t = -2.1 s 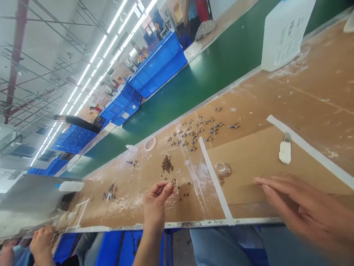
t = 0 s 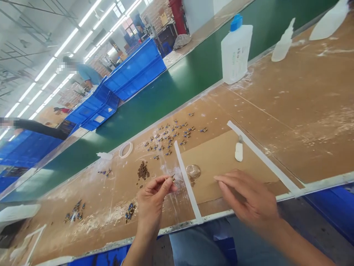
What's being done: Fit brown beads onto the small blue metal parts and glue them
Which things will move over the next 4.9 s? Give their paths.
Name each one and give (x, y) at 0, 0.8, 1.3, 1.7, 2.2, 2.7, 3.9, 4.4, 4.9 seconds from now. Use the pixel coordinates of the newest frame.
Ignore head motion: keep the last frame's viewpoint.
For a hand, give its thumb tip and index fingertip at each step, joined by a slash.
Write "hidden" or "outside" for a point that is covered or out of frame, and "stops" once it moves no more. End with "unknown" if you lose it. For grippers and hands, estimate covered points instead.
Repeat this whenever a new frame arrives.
small blue metal part: (173, 178) (186, 168) (155, 190) (153, 209) (154, 207) (155, 206) hidden hidden hidden
small blue metal part: hidden hidden hidden hidden hidden hidden hidden (126, 220) (127, 208)
left hand: (172, 179)/(170, 178) (184, 172)/(185, 170) (155, 193)/(152, 191) (151, 213)/(150, 210) (152, 211)/(153, 208) (153, 210)/(156, 209) (130, 172)/(131, 175) (126, 224)/(130, 214) (131, 210)/(130, 208)

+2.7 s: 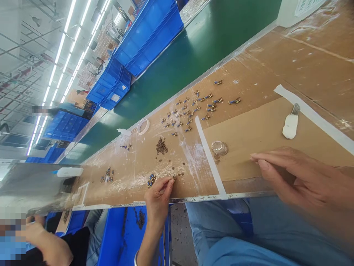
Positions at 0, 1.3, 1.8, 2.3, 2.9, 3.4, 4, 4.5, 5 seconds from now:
small blue metal part: hidden hidden (149, 185) (149, 176) (199, 150) (208, 142) (191, 149) (176, 174) (177, 174)
left hand: (172, 180)/(175, 180) (148, 145)/(149, 148) (148, 189)/(150, 181) (152, 179)/(150, 176) (200, 153)/(198, 150) (209, 143)/(209, 144) (192, 152)/(188, 151) (175, 176)/(173, 175) (176, 175)/(176, 175)

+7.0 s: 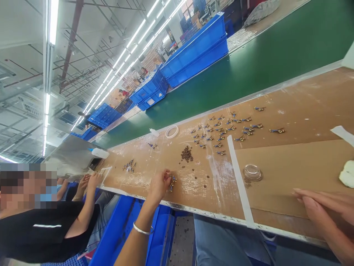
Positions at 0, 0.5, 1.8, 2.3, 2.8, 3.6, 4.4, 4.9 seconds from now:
small blue metal part: (169, 174) (184, 165) (245, 161) (199, 179) (203, 180) (204, 180) (236, 144) (253, 142)
left hand: (169, 178)/(171, 174) (185, 164)/(181, 163) (251, 162)/(250, 164) (201, 179)/(197, 178) (203, 183)/(203, 182) (205, 184)/(206, 184) (238, 143)/(235, 144) (186, 154)/(185, 157)

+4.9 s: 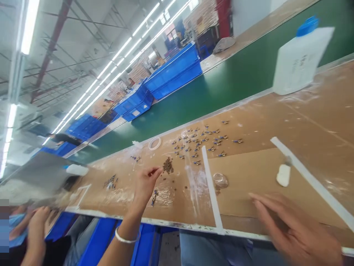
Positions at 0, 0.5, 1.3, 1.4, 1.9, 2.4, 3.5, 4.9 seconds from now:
small blue metal part: hidden (154, 193) (194, 175) (197, 173) (214, 173) (217, 173) (174, 188) (186, 137)
left hand: (164, 169)/(165, 172) (156, 192)/(157, 189) (194, 178)/(192, 175) (197, 177)/(195, 173) (209, 175)/(213, 176) (213, 175)/(217, 177) (172, 190)/(173, 189) (186, 136)/(183, 138)
right hand: (257, 207)/(250, 197) (255, 205)/(247, 197) (258, 199)/(250, 195) (259, 198)/(251, 194) (260, 199)/(253, 192) (259, 198)/(254, 192) (254, 199)/(249, 195) (260, 201)/(249, 194)

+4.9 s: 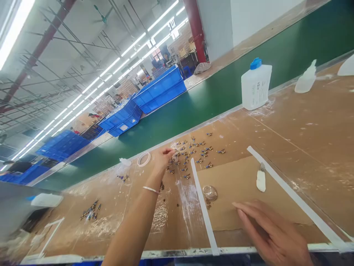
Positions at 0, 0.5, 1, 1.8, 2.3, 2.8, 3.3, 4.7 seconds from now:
small blue metal part: (144, 226) (144, 226) (142, 226) (202, 183) (205, 186) (203, 186) (177, 204) (178, 203)
left hand: (176, 150)/(173, 153) (152, 172)/(151, 174) (144, 226)/(148, 222) (200, 186)/(200, 185) (202, 189)/(203, 191) (199, 189)/(200, 191) (176, 205)/(174, 206) (178, 205)/(176, 206)

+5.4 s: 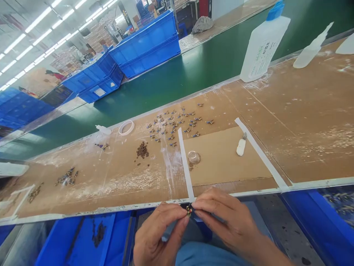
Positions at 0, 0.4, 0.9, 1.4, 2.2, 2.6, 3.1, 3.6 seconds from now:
small blue metal part: (189, 210) (193, 214) (162, 163) (175, 130) hidden hidden hidden hidden
pinch of brown beads: hidden hidden hidden hidden (142, 154) (153, 179) (151, 182) (152, 183)
left hand: (184, 219)/(188, 215) (187, 224)/(194, 225) (161, 165)/(162, 166) (173, 133)/(174, 136) (140, 156)/(145, 155) (151, 180)/(153, 180) (140, 183)/(144, 182) (147, 184)/(150, 184)
right hand: (200, 211)/(192, 207) (201, 216)/(194, 213) (222, 182)/(215, 177) (222, 173)/(217, 168) (217, 178)/(214, 171) (217, 175)/(214, 170) (217, 176)/(214, 168) (217, 176)/(215, 167)

